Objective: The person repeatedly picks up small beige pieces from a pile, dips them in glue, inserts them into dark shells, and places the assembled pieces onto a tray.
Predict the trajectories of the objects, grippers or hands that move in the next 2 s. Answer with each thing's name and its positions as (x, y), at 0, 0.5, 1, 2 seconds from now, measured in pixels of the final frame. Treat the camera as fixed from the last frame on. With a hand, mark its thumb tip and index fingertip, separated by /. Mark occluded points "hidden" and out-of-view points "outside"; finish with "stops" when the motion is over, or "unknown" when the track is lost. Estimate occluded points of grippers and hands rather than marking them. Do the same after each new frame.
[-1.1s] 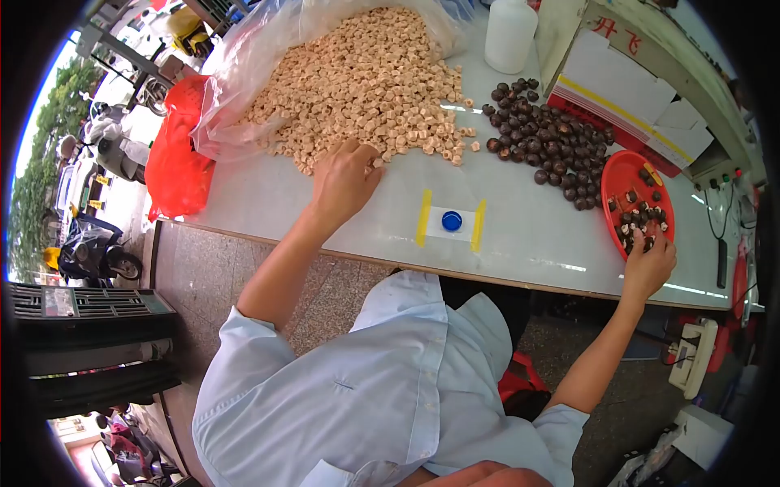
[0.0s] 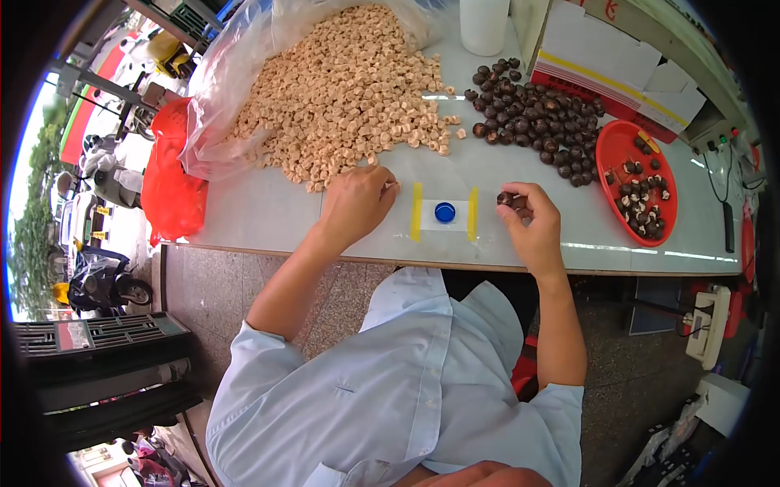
handful of dark shells: (513, 202) (474, 285) (498, 329) (515, 215)
left hand: (396, 189)/(387, 184) (395, 190)/(397, 183) (393, 191)/(399, 185) (435, 214)/(443, 206)
right hand: (500, 209)/(505, 190) (478, 291)/(464, 261) (493, 350)/(501, 307) (503, 220)/(507, 202)

